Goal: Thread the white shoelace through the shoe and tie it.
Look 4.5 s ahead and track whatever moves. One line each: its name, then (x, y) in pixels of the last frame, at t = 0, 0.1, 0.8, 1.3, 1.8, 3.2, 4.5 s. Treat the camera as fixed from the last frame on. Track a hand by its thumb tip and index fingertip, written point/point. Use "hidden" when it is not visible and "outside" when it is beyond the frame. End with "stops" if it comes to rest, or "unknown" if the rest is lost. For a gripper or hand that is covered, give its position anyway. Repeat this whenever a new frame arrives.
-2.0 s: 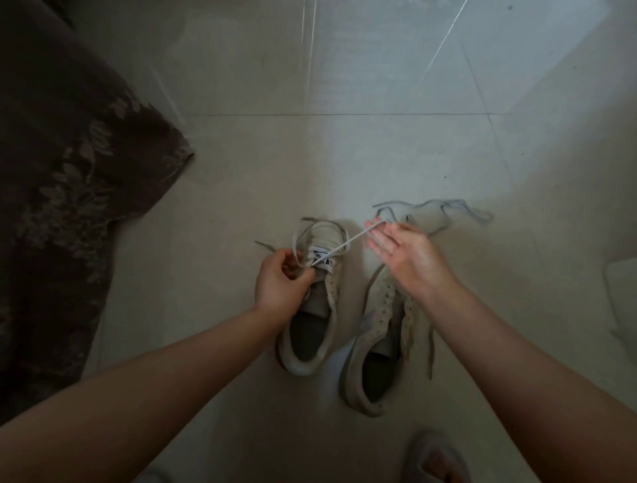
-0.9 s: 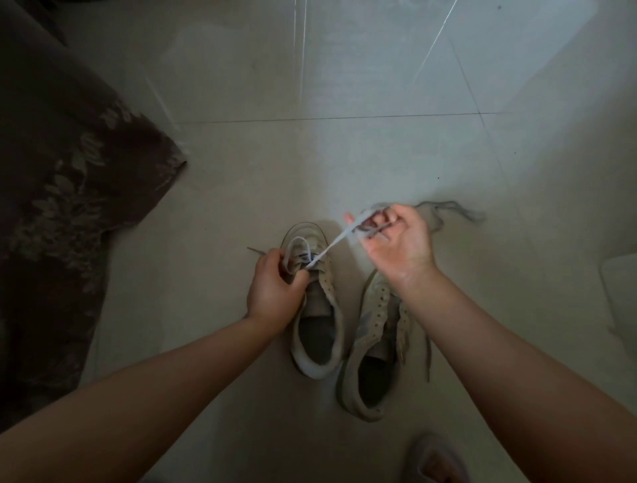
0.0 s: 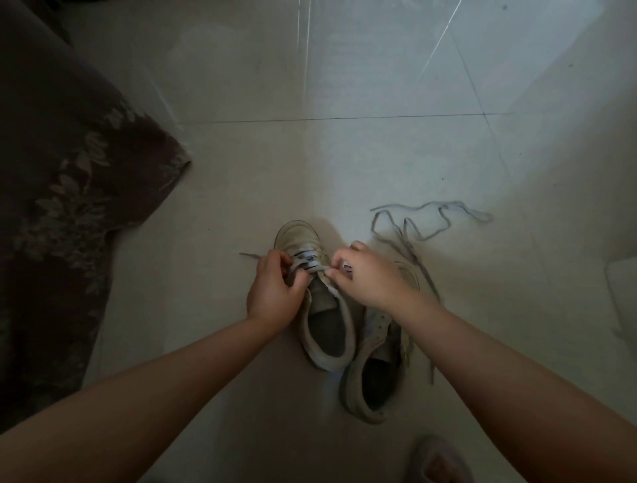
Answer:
white shoelace: (315, 265) (314, 266) (320, 274) (322, 264) (321, 254) (307, 265) (325, 250)
left hand: (303, 270)/(291, 264) (303, 270)/(291, 264) (300, 274)/(292, 277) (315, 295)/(316, 261) (309, 243)/(327, 265) (257, 193)/(253, 201) (314, 222)/(317, 235)
right hand: (325, 269)/(331, 268) (326, 270)/(332, 275) (349, 276)/(355, 283) (334, 251)/(332, 262) (334, 246)/(322, 243) (327, 283)/(347, 292) (339, 269)/(336, 267)

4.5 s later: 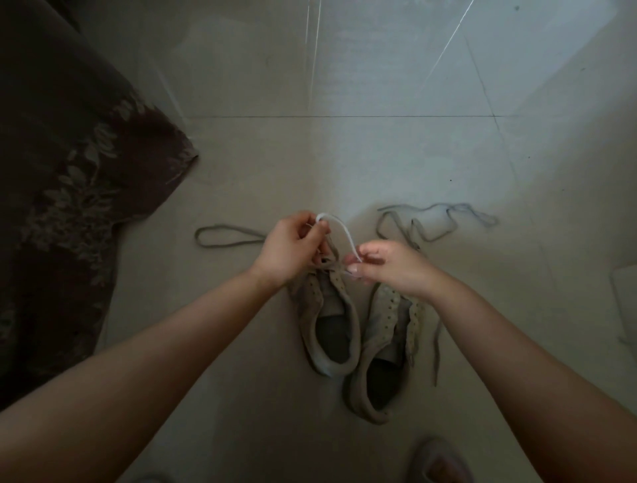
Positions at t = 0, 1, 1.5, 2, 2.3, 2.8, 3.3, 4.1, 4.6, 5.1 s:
white shoelace: (333, 249) (316, 256) (316, 257) (317, 257) (317, 258) (324, 258) (330, 255) (322, 261) (321, 257) (327, 261)
left hand: (323, 220)/(326, 234) (338, 279)/(328, 303) (334, 280)/(336, 284) (335, 280)/(337, 286) (325, 284)/(336, 279) (322, 273)/(326, 280) (286, 254)/(282, 263) (267, 256)/(274, 253) (330, 282)/(324, 276) (274, 264)/(268, 272)
right hand: (346, 268)/(343, 266) (339, 259)/(339, 268) (347, 268)/(343, 256) (342, 266)/(339, 256) (339, 271)/(337, 259) (334, 288)/(339, 273) (346, 279)/(356, 277) (340, 276)/(348, 279) (333, 279)/(341, 278) (343, 275)/(352, 281)

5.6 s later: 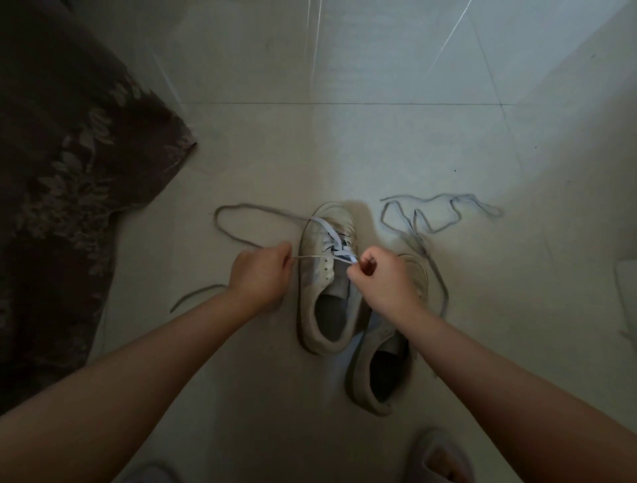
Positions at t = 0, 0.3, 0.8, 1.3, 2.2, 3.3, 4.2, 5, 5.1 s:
white shoelace: (332, 251) (327, 241) (343, 251) (338, 247) (346, 234) (335, 231) (337, 234) (331, 237) (330, 242)
left hand: (294, 250)/(285, 255) (320, 248)/(310, 252) (301, 241)/(320, 213) (328, 229)/(320, 232) (237, 246)/(245, 262) (320, 240)/(322, 240) (322, 249)/(320, 251) (317, 247)/(310, 249) (314, 247)/(308, 247)
right hand: (351, 267)/(363, 273) (333, 266)/(331, 242) (418, 223)/(410, 234) (355, 246)/(390, 265) (388, 217)/(384, 222) (336, 249)/(339, 245) (332, 256)/(330, 247) (339, 243)/(350, 243) (348, 249)/(362, 258)

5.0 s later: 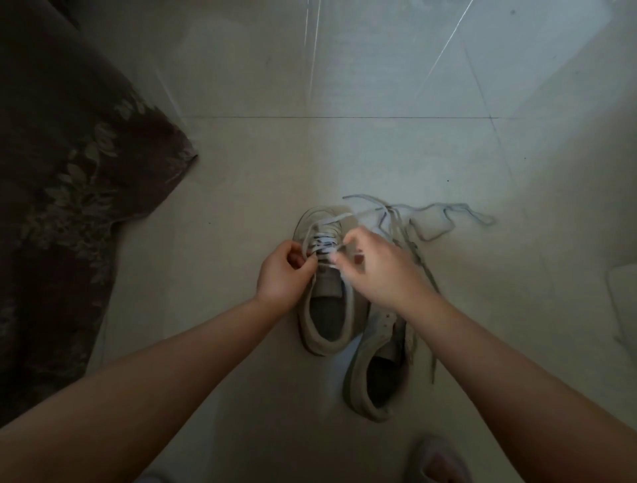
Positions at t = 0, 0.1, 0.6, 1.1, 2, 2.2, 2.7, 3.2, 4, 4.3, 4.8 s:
left hand: (314, 255)/(307, 257) (312, 255)/(305, 255) (313, 256)/(304, 257) (312, 255)/(308, 253) (266, 223)/(274, 242) (302, 225)/(302, 220) (320, 246)/(320, 254) (312, 230)/(309, 236) (312, 243)/(315, 239) (317, 252)/(317, 250) (307, 254)/(307, 254)
right hand: (336, 250)/(346, 251) (344, 257)/(358, 265) (378, 206)/(381, 228) (389, 239)/(430, 257) (356, 237)/(361, 258) (348, 240)/(342, 247) (340, 241)/(349, 264) (321, 309)/(333, 266) (349, 266)/(345, 261) (354, 266)/(350, 261) (343, 272)/(341, 269)

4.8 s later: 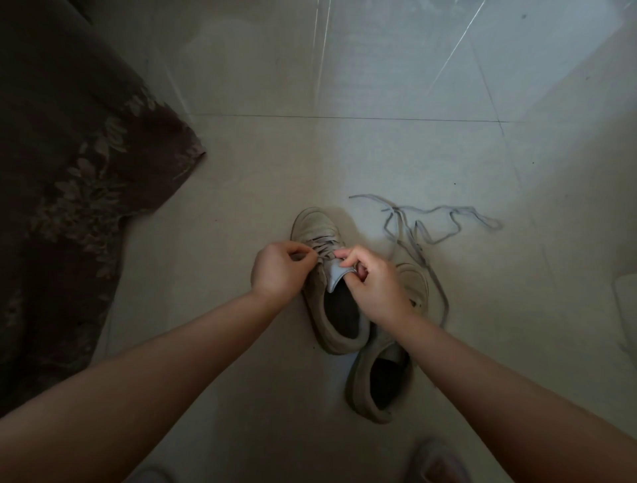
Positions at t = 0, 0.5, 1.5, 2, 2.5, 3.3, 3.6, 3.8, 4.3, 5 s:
off-white sneaker: (331, 282) (329, 287) (327, 295) (322, 295) stops
white shoelace: (325, 247) (329, 251) (330, 258) (338, 263) (338, 266) (335, 267) (335, 269) (334, 270) (333, 264) (331, 260)
left hand: (313, 253)/(312, 253) (322, 259)/(321, 256) (323, 269)/(327, 268) (326, 282)/(319, 260) (321, 278)/(296, 255) (316, 274)/(303, 254) (322, 287)/(305, 257) (314, 296)/(305, 277) (314, 295)/(313, 269) (311, 290)/(316, 281)
right hand: (348, 272)/(347, 269) (340, 277)/(344, 277) (335, 269)/(333, 265) (394, 228)/(387, 228) (406, 244)/(403, 262) (395, 311)/(395, 306) (363, 236)/(361, 226) (362, 216)/(355, 196) (353, 227)/(348, 224) (346, 269)/(340, 267)

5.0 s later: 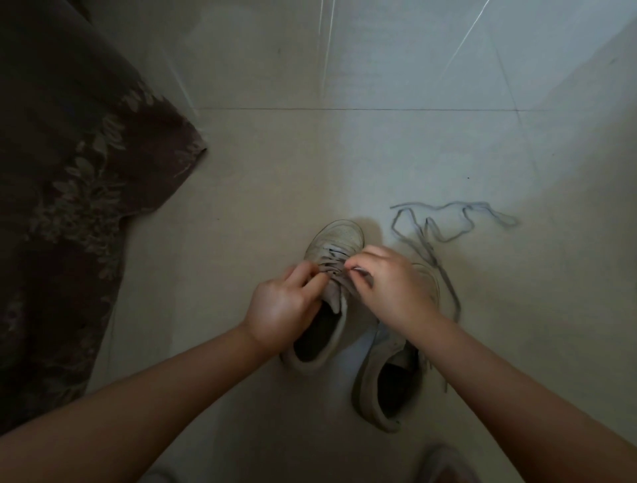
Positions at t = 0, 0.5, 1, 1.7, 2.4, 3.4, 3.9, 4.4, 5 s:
white shoelace: (336, 264) (335, 267) (333, 269) (333, 273) (330, 276) (328, 280) (331, 276) (332, 275) (336, 273)
left hand: (316, 294)/(320, 284) (316, 295)/(315, 289) (318, 296)/(315, 289) (319, 291)/(321, 278) (322, 285)/(322, 286) (298, 268)/(294, 268) (269, 259)/(263, 262) (299, 260)/(292, 265) (321, 279)/(309, 265)
right hand: (352, 271)/(346, 270) (343, 274)/(339, 273) (342, 275)/(336, 273) (335, 280)/(334, 275) (330, 284)/(331, 278) (329, 293)/(329, 270) (338, 293)/(354, 250) (339, 290)/(357, 246) (341, 288)/(354, 259)

